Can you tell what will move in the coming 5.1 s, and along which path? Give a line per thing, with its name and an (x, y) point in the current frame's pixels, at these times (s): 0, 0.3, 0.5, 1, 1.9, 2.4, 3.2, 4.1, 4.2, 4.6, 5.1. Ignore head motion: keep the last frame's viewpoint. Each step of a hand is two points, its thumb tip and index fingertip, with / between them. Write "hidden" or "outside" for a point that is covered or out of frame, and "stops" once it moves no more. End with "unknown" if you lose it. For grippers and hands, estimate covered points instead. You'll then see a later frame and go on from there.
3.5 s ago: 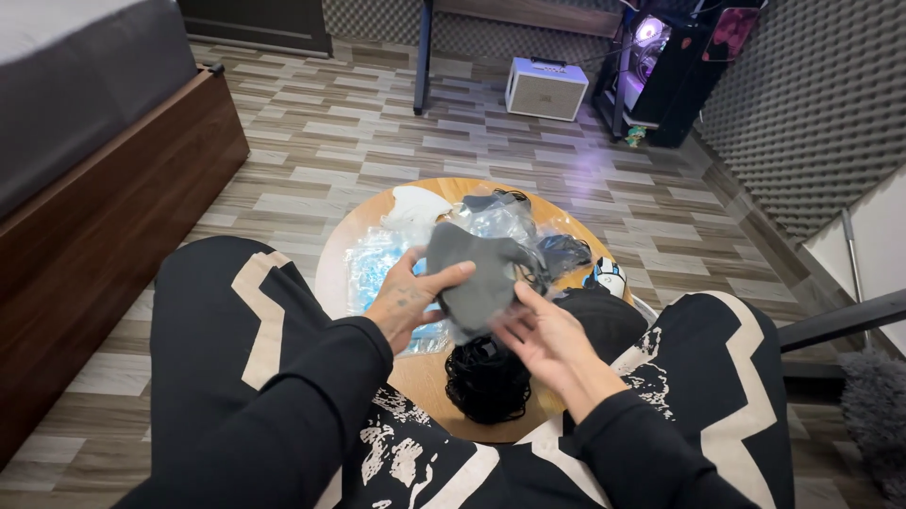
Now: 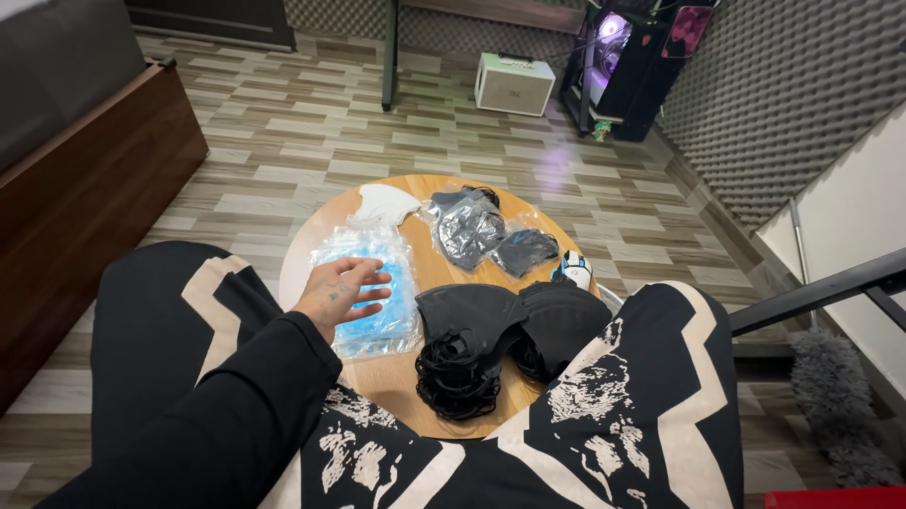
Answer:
bunch of black face masks: (464, 314) (464, 314) (464, 314) (464, 314) (466, 288) (420, 299) (414, 297) (410, 293) (409, 293) stops
black face mask: hidden hidden hidden hidden hidden hidden (470, 309) (480, 298) (488, 292) (473, 322) (480, 319)
left hand: (372, 266)/(380, 269) (379, 277)/(384, 281) (394, 298)/(397, 301) (395, 308)/(396, 310) (428, 260)/(422, 270) (417, 276)/(419, 293) (406, 276)/(406, 288) (404, 274)/(405, 285) (402, 274)/(404, 282) (398, 271)/(400, 277) (397, 260)/(398, 275)

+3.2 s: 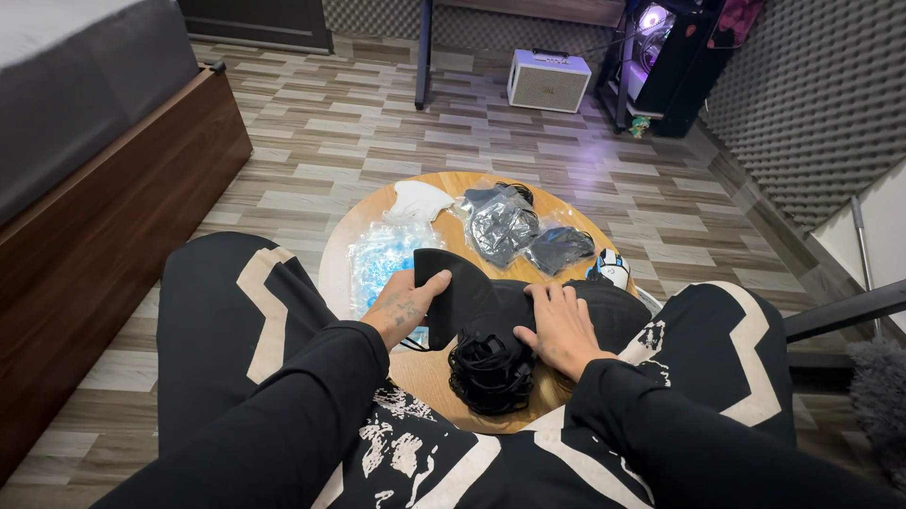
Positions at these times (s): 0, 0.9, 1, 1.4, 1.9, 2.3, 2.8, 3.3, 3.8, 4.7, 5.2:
bunch of black face masks: (453, 293) (450, 288) (448, 288) (448, 284) (445, 283) (465, 288) (478, 287) (478, 284) (471, 276) (471, 258) (468, 258)
black face mask: (507, 307) (517, 296) (526, 289) (512, 319) (520, 316) (478, 295) hidden hidden hidden hidden hidden
left hand: (446, 271)/(445, 284) (445, 270)/(444, 280) (442, 269)/(443, 277) (439, 266)/(439, 272) (439, 255)/(438, 270) (464, 267)/(463, 284) (448, 244)/(446, 242) (439, 236)/(446, 241) (460, 259)/(462, 275) (461, 239)/(466, 257) (457, 240)/(465, 255)
right hand: (519, 329)/(530, 293) (545, 284)/(548, 277) (554, 278)/(559, 271) (534, 295)/(535, 294) (547, 288)/(550, 287) (493, 280)/(500, 271) (497, 264)/(494, 264) (496, 260)/(491, 269) (506, 248)/(506, 266) (513, 316)/(525, 287) (533, 308)/(545, 282)

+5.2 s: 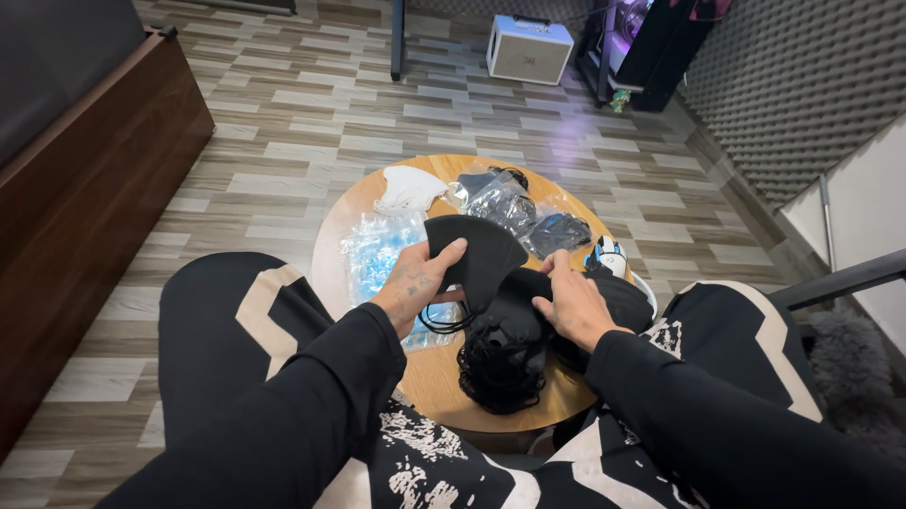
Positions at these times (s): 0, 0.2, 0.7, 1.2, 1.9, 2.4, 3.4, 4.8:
bunch of black face masks: (474, 256) (461, 256) (448, 250) (475, 277) (496, 275) (482, 276) (462, 287) (460, 274)
black face mask: (520, 297) (514, 297) (499, 289) hidden hidden hidden hidden hidden
black face mask: hidden hidden hidden hidden hidden hidden (506, 296) (513, 342)
left hand: (463, 238)/(469, 252) (450, 244)/(452, 256) (451, 248)/(452, 259) (427, 209)/(456, 248) (453, 223)/(467, 222) (481, 257)/(476, 267) (460, 278)/(455, 287) (463, 267)/(455, 282)
right hand: (536, 300)/(548, 273) (544, 287)/(548, 273) (538, 273)/(539, 274) (517, 260)/(521, 255) (525, 239)/(512, 234) (510, 243)/(502, 239) (512, 308)/(528, 274) (537, 298)/(523, 303)

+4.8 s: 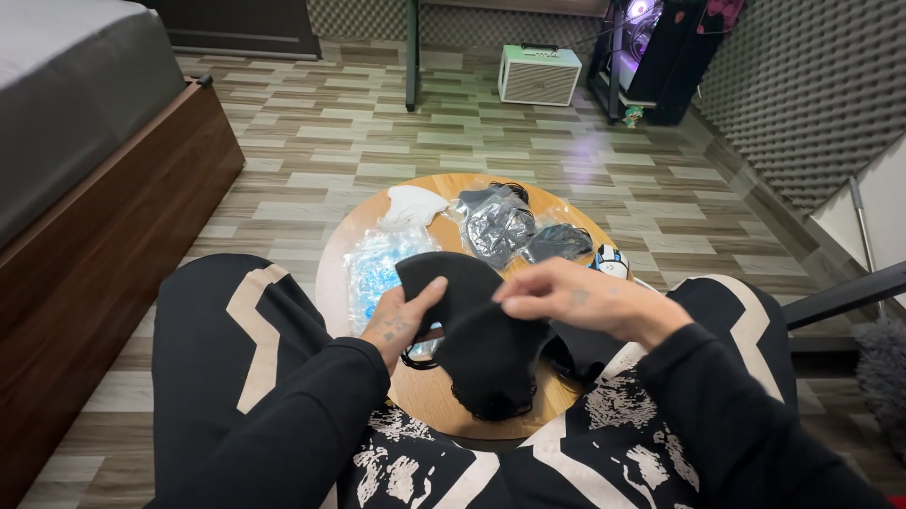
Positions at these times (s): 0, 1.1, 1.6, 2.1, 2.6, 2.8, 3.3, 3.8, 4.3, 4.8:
bunch of black face masks: (446, 283) (456, 299) (466, 304) (465, 302) (443, 286) (433, 281) (447, 290) (447, 289) (441, 282) (442, 273)
black face mask: hidden hidden hidden hidden hidden (486, 314) (486, 314) (497, 306) (519, 278) (459, 334)
left hand: (446, 275)/(443, 292) (442, 269)/(448, 286) (424, 256)/(436, 257) (419, 251)/(437, 256) (433, 279)/(432, 295) (424, 275)/(424, 290) (437, 285)/(437, 298) (438, 286)/(438, 297) (433, 278)/(433, 293) (440, 279)/(439, 293)
right hand: (511, 300)/(500, 307) (477, 267)/(475, 267) (490, 267)/(472, 275) (487, 269)/(470, 273) (504, 253)/(490, 261) (498, 297)/(500, 283) (502, 325)/(513, 288) (520, 298)/(523, 291) (559, 268)/(552, 253) (501, 292)/(494, 298)

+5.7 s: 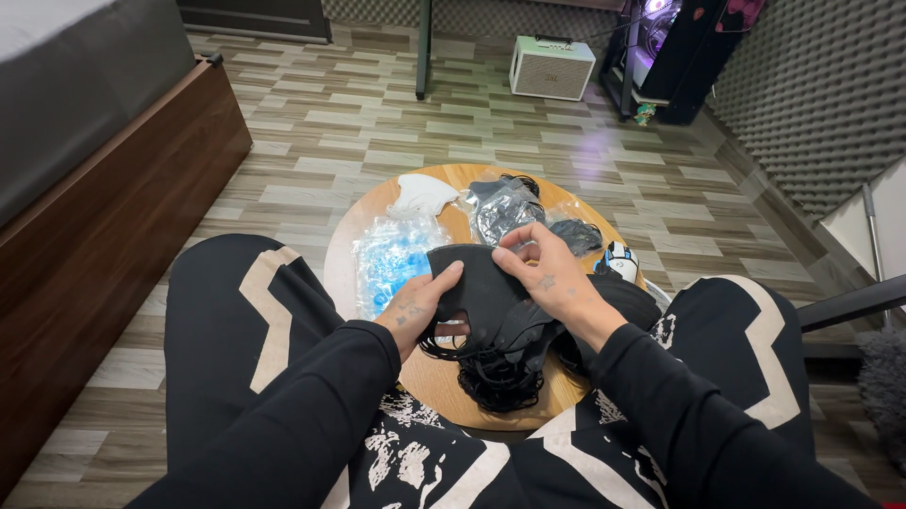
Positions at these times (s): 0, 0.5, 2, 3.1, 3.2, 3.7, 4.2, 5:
bunch of black face masks: (477, 287) (486, 295) (463, 279) (451, 269) (454, 270) (467, 285) (483, 293) (487, 290)
black face mask: hidden hidden (511, 303) (576, 301) (560, 322) (483, 295) hidden hidden
left hand: (464, 259)/(472, 289) (444, 244)/(453, 245) (458, 276)/(456, 289) (445, 267)/(444, 281) (448, 266)/(447, 281) (473, 279)/(470, 303) (466, 245)/(467, 274) (447, 245)/(454, 243)
right hand: (498, 251)/(505, 248) (509, 259)/(494, 272) (510, 314)/(522, 285) (581, 271)/(578, 265) (561, 280)/(552, 279) (490, 262)/(501, 256) (497, 258)/(506, 255) (506, 255)/(494, 268)

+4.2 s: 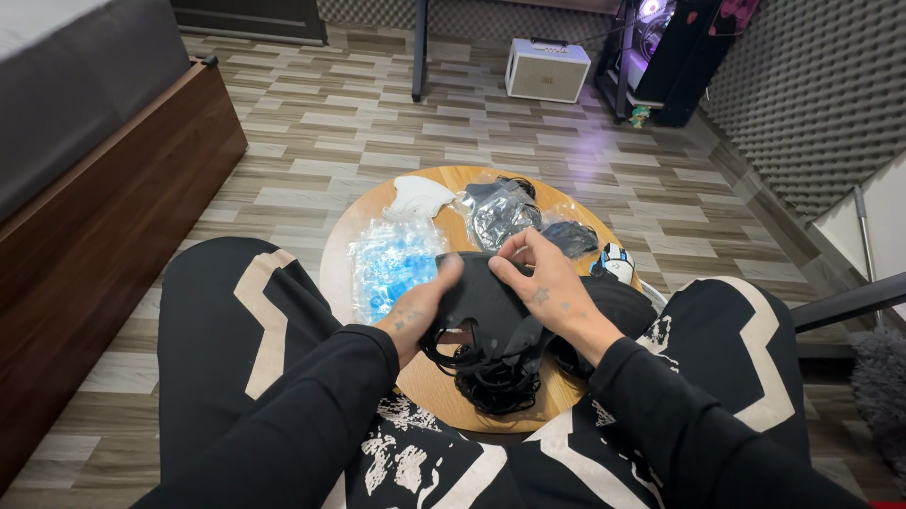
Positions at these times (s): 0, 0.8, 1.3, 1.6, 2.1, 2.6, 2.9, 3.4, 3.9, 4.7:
bunch of black face masks: (481, 294) (485, 291) (483, 293) (480, 296) (465, 287) (472, 290) (469, 289) (463, 281) (460, 274) (484, 299)
black face mask: hidden hidden hidden hidden hidden hidden (524, 306) (529, 290) (503, 331) hidden
left hand: (464, 246)/(465, 275) (445, 247)/(451, 245) (462, 258)/(474, 272) (468, 284)/(468, 300) (459, 272)/(456, 288) (464, 278)/(462, 292) (464, 276)/(463, 291) (459, 268)/(457, 284) (463, 271)/(456, 284) (460, 243)/(479, 275)
right hand: (495, 260)/(503, 256) (503, 256)/(492, 270) (494, 254)/(488, 267) (491, 248)/(487, 269) (514, 301)/(520, 278) (512, 321)/(529, 283) (512, 321)/(534, 279) (548, 266)/(546, 257) (523, 296)/(512, 297) (494, 270)/(505, 261)

